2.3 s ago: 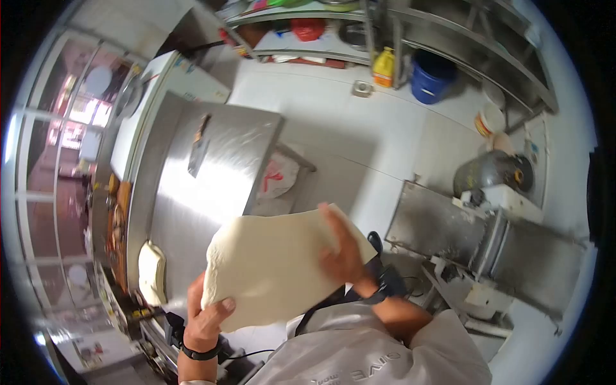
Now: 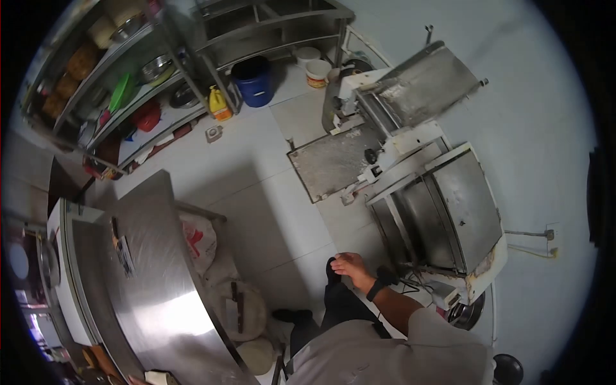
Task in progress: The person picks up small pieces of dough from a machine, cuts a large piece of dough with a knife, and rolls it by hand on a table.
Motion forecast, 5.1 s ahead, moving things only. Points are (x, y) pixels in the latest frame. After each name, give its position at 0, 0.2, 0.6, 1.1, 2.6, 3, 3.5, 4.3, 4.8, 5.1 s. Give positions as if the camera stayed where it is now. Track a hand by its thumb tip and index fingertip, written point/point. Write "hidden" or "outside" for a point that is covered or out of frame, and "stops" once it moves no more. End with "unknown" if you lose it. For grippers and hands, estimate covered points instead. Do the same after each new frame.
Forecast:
left hand: (130, 376)/(124, 376) (106, 257)/(103, 252) (212, 103)/(210, 103) (296, 149)/(294, 147) (354, 108)/(357, 108) (354, 98)/(357, 104) (351, 105)/(353, 106) (358, 116)/(359, 120) (351, 111)/(352, 113) (348, 137)/(349, 136)
right hand: (336, 257)/(334, 258) (382, 235)/(378, 235) (420, 239)/(415, 242) (366, 206)/(360, 211) (395, 203)/(390, 197) (411, 213)/(403, 208) (420, 225)/(412, 222) (408, 245)/(403, 245) stops

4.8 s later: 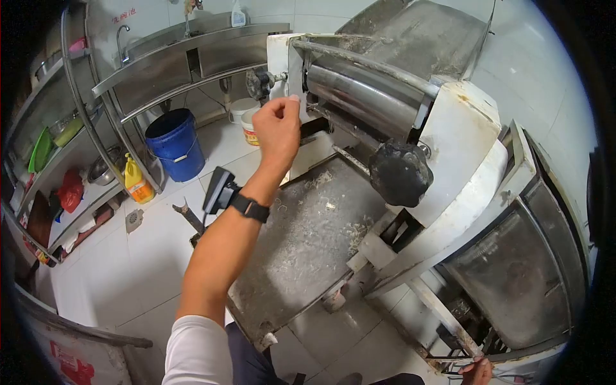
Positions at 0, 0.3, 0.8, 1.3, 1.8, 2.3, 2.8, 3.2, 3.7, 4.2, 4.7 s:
small clump of dough scraps: (358, 232) (358, 232) (358, 232) (358, 232) (358, 232) (358, 232) (358, 232) (358, 232) (358, 232) (358, 232) (336, 248)
left hand: (294, 99)/(298, 108) (303, 172)/(306, 171) (333, 130)/(332, 125) (331, 120)/(338, 124) (292, 226)/(289, 224) (336, 250)/(332, 224) (338, 226)/(334, 210) (343, 203)/(344, 195) (343, 182)/(340, 174) (359, 214)/(368, 205) (336, 236)/(348, 235)
right hand: (486, 359)/(475, 360) (481, 353)/(471, 355) (484, 363)/(475, 368) (481, 368)/(469, 376) (473, 359)/(462, 366) (469, 363)/(458, 369) (469, 366)/(458, 371) (469, 366)/(457, 372) (465, 368)/(451, 375) (459, 367)/(449, 373) (455, 372)/(447, 374)

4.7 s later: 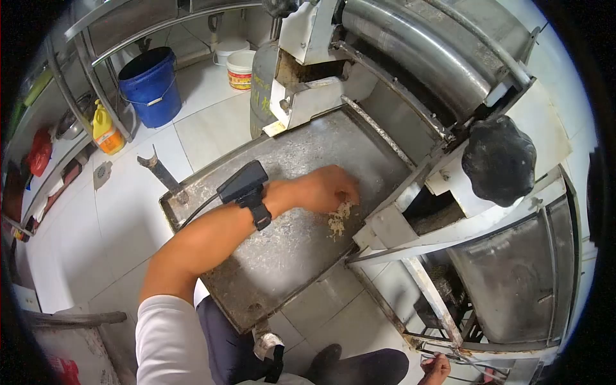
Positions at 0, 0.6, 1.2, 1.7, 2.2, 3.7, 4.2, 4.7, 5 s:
small clump of dough scraps: (340, 218) (343, 220) (344, 223) (347, 224) (329, 221) (340, 230) (341, 240) (308, 204) (312, 205)
left hand: (341, 202)/(355, 203) (350, 184)/(361, 177) (335, 234)/(360, 223) (348, 231)/(354, 229) (316, 228)/(336, 220) (334, 229)/(333, 227) (329, 248)/(343, 246) (309, 212)/(309, 206) (307, 211)/(307, 207)
right hand: (441, 356)/(433, 358) (444, 362)/(433, 367) (440, 362)/(432, 366) (437, 361)/(427, 366) (437, 358)/(427, 358) (431, 355)/(424, 356) stops

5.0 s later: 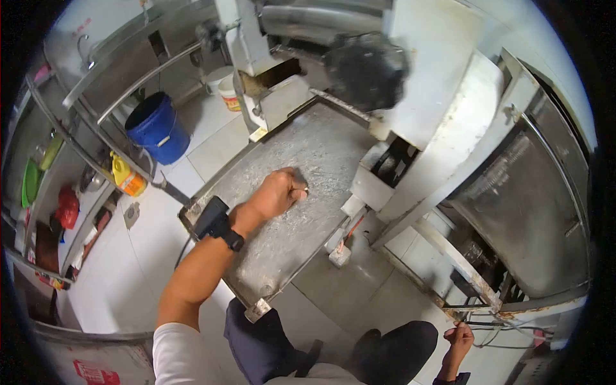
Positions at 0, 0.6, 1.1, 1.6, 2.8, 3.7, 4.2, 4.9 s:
small clump of dough scraps: (305, 191) (354, 192) (365, 151) hidden hidden hidden (197, 232) (200, 237)
left hand: (300, 196)/(299, 193) (355, 195)/(347, 193) (363, 152)/(361, 151) (377, 149)/(380, 141) (199, 220)/(198, 220) (198, 230)/(196, 224) (197, 236)/(198, 230) (195, 241)/(200, 234)
right hand: (463, 322)/(455, 325) (462, 324)/(454, 333) (458, 324)/(452, 328) (467, 333)/(463, 336) (462, 291)/(455, 295) (465, 301)/(458, 302) (464, 300)/(456, 301) (461, 303)/(453, 303)

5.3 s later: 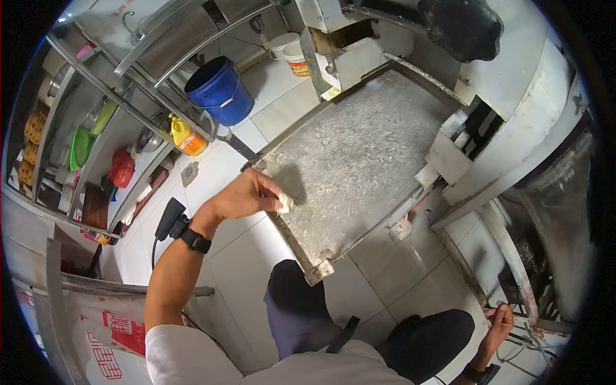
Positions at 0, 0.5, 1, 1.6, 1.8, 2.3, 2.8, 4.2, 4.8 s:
small clump of dough scraps: (285, 203) (286, 219) (260, 160) (289, 181) (307, 212) (304, 245) (317, 238) (249, 198) (266, 201)
left hand: (280, 202)/(285, 198) (283, 216)/(279, 212) (257, 163)/(257, 161) (280, 183)/(285, 178) (299, 211)/(307, 206) (298, 241)/(305, 241) (314, 234)/(320, 234) (248, 199)/(249, 194) (265, 202)/(265, 199)

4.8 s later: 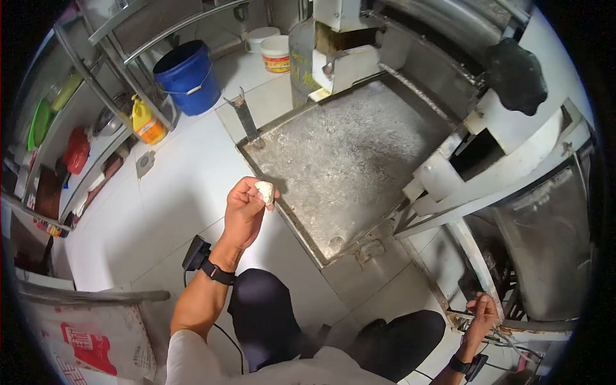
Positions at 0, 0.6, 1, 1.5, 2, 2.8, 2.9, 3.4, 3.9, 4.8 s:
small clump of dough scraps: (265, 192) (256, 192) (248, 298) outside hidden hidden hidden hidden hidden hidden
left hand: (264, 192)/(264, 189) (258, 195)/(259, 189) (241, 300)/(255, 279) (357, 383)/(375, 371) unknown
right hand: (485, 295)/(477, 296) (469, 362)/(463, 355) outside/(432, 382) outside/(354, 358) unknown

